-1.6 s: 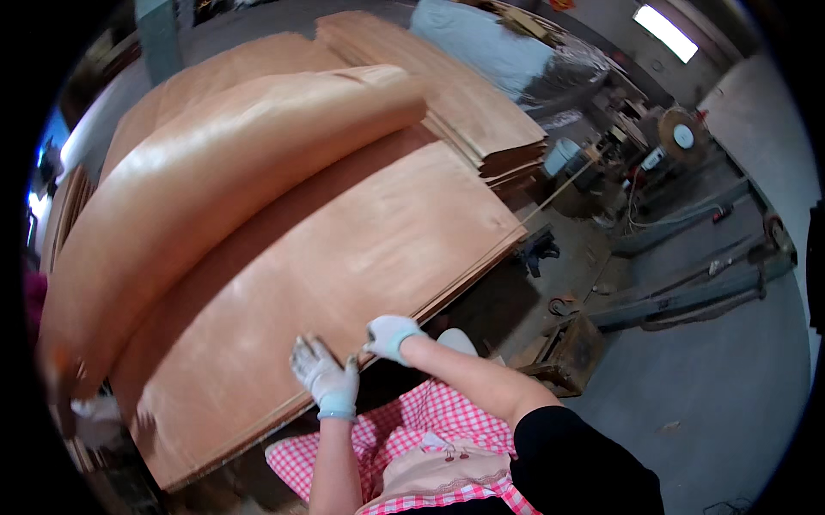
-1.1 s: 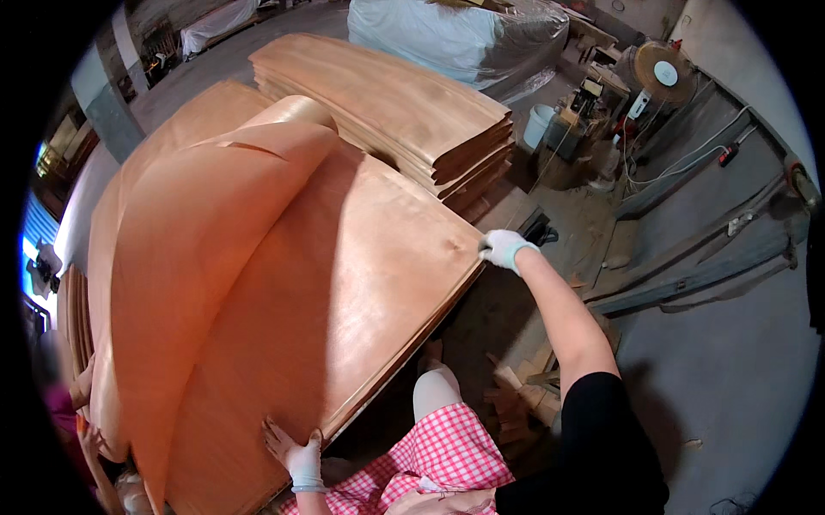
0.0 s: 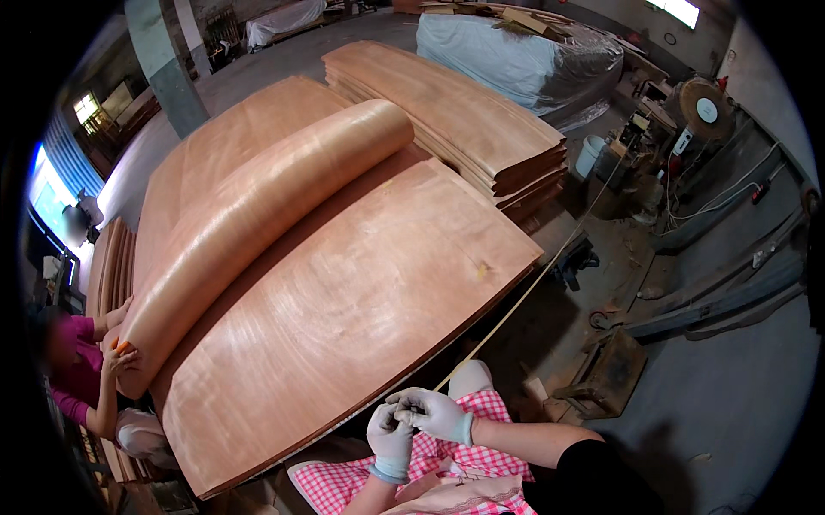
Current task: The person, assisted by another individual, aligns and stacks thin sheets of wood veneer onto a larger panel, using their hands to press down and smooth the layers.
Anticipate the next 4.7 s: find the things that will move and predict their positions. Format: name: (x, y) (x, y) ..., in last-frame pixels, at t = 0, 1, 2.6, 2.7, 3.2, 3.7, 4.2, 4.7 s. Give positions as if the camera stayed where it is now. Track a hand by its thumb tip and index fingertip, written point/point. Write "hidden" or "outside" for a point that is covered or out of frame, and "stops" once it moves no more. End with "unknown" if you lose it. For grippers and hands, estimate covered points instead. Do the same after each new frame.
thin brown veneer tape: (516, 306) (326, 417) (307, 437) (356, 405) (440, 337) (575, 236) (467, 364) (345, 443)
left hand: (409, 412)/(403, 407) (281, 441)/(278, 442) (201, 473)/(186, 482) (278, 427)/(247, 418) (346, 405)/(300, 382) (341, 411)/(301, 389) (392, 447)/(387, 438) (313, 460)/(310, 458)
right hand: (399, 415)/(389, 402) (383, 387)/(389, 380) (389, 380)/(407, 370) (387, 381)/(402, 369) (502, 284)/(503, 279) (533, 262)/(537, 263) (375, 460)/(371, 443) (388, 425)/(388, 420)

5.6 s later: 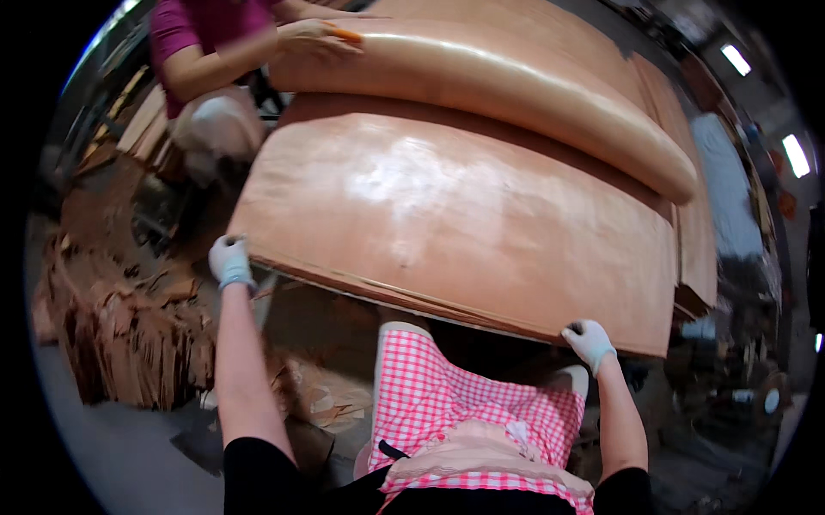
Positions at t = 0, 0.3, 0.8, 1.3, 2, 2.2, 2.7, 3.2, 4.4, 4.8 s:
thin brown veneer tape: (400, 292) (422, 300) (615, 345) (600, 338) (663, 375) (633, 382) (450, 326) (380, 288) (612, 344) (603, 340)
left hand: (243, 236)/(236, 238) (237, 234)/(202, 230) (527, 321)/(518, 272) (494, 315)/(490, 262) (567, 380)/(573, 367) (541, 379)/(539, 371) (327, 287)/(324, 285) (240, 233)/(236, 242) (532, 323)/(529, 275) (510, 319)/(508, 266)
right hand: (562, 333)/(568, 334) (558, 333)/(566, 336) (546, 331)/(549, 330) (648, 346)/(648, 343) (568, 381)/(566, 375) (549, 383)/(545, 360) (580, 356)/(579, 354) (559, 332)/(563, 334) (548, 329)/(551, 330) (650, 349)/(650, 346)

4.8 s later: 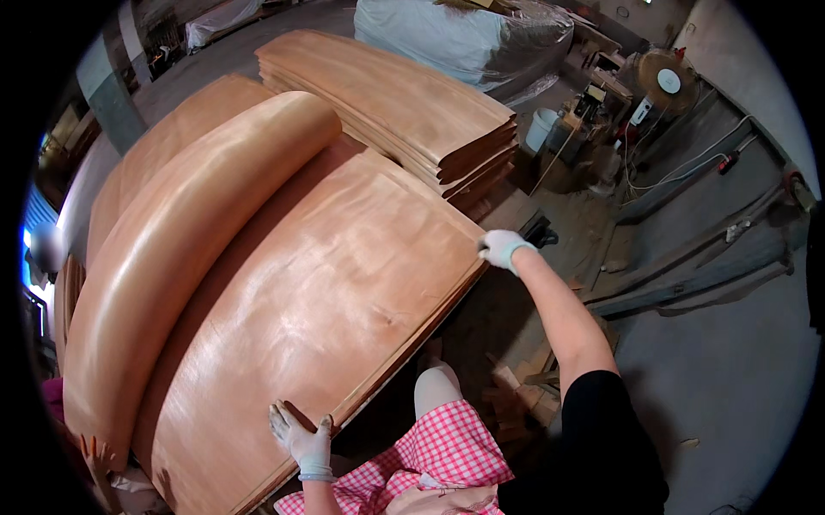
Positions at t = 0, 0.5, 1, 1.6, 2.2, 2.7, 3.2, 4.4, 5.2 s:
thin brown veneer tape: (415, 332) (516, 242) (427, 402) (269, 489) (258, 497) (270, 479) (416, 329) (495, 301) (454, 427)
left hand: (327, 422)/(275, 402) (320, 419)/(285, 406) (363, 477)/(354, 470) outside outside outside (331, 412)/(281, 394) (380, 450)/(358, 439) (374, 487)/(368, 477)
right hand: (482, 257)/(482, 250) (468, 286)/(471, 281) (356, 490)/(349, 478) (373, 382)/(375, 374) (351, 399)/(361, 391) (364, 385)/(378, 373) (354, 397)/(364, 385) (392, 425)/(392, 419) (362, 498)/(348, 487)

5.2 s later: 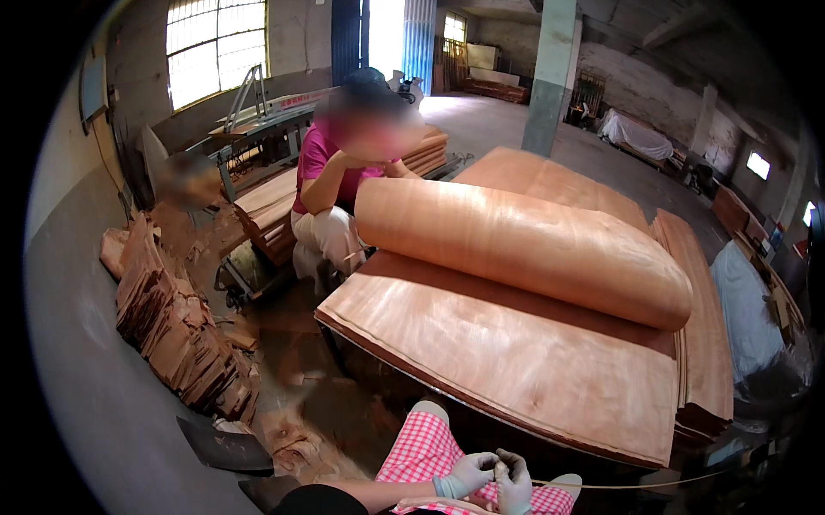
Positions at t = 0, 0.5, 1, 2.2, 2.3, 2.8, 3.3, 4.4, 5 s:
thin brown veneer tape: (599, 487) (603, 481) (505, 447) (418, 377) (418, 373) (424, 380) (440, 390) (593, 448) (664, 458)
left hand: (501, 470)/(505, 464) (499, 465)/(499, 464) (485, 439)/(487, 438) (324, 309)/(318, 312) (326, 311)/(320, 312) (325, 312)/(318, 310) (315, 310)/(310, 308) (509, 420)/(514, 379) (548, 458)/(549, 439)
right hand: (499, 464)/(500, 452) (499, 465)/(500, 452) (521, 456)/(524, 446) (557, 432)/(558, 436) (555, 432)/(556, 436) (563, 435)/(570, 439) (555, 435)/(566, 442) (647, 461)/(648, 462) (587, 456)/(588, 459)

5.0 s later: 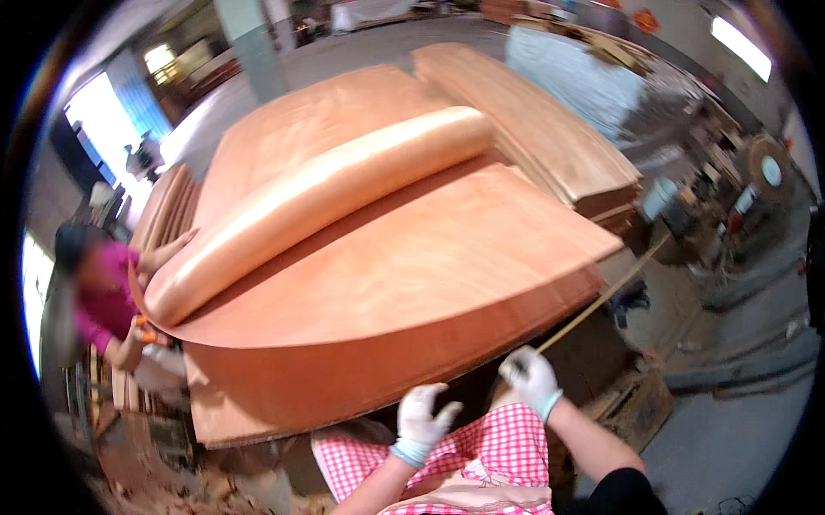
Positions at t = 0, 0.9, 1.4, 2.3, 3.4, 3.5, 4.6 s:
thin brown veneer tape: (599, 301) (314, 421) (304, 421) (527, 327) (570, 332) (586, 325) (348, 434)
left hand: (461, 406)/(443, 390) (223, 434)/(222, 437) (214, 430)/(213, 435) (416, 374)/(380, 346) (449, 409)/(432, 389) (453, 416)/(438, 397) (275, 446)/(267, 447)
right hand: (502, 368)/(508, 366) (472, 356)/(477, 352) (448, 375)/(462, 372) (445, 369)/(461, 362) (485, 390)/(489, 390) (472, 403)/(475, 401) (468, 398)/(471, 393)

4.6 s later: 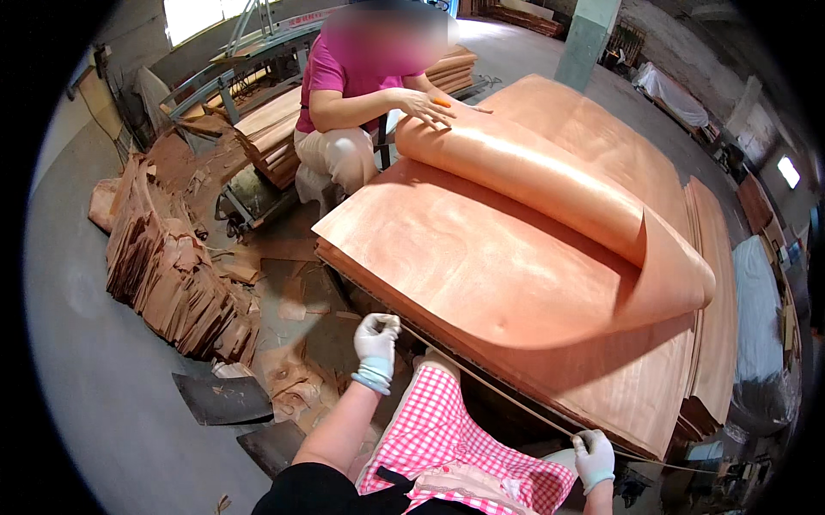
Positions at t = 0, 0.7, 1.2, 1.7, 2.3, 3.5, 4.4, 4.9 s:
thin brown veneer tape: (483, 384) (436, 329) (439, 327) (468, 350) (624, 439) (656, 466) (516, 390) (439, 334)
left hand: (397, 324)/(393, 319) (335, 246)/(327, 250) (328, 245)/(321, 242) (325, 236)/(310, 221) (533, 388)/(539, 343) (546, 446)/(554, 432) (455, 349)/(456, 348) (336, 249)/(329, 252)
right hand: (576, 441)/(578, 439) (565, 403)/(570, 409) (560, 401)/(564, 403) (564, 412)/(573, 419) (577, 416)/(576, 416) (553, 445)/(556, 438) (579, 435)/(579, 434) (573, 415)/(578, 416)

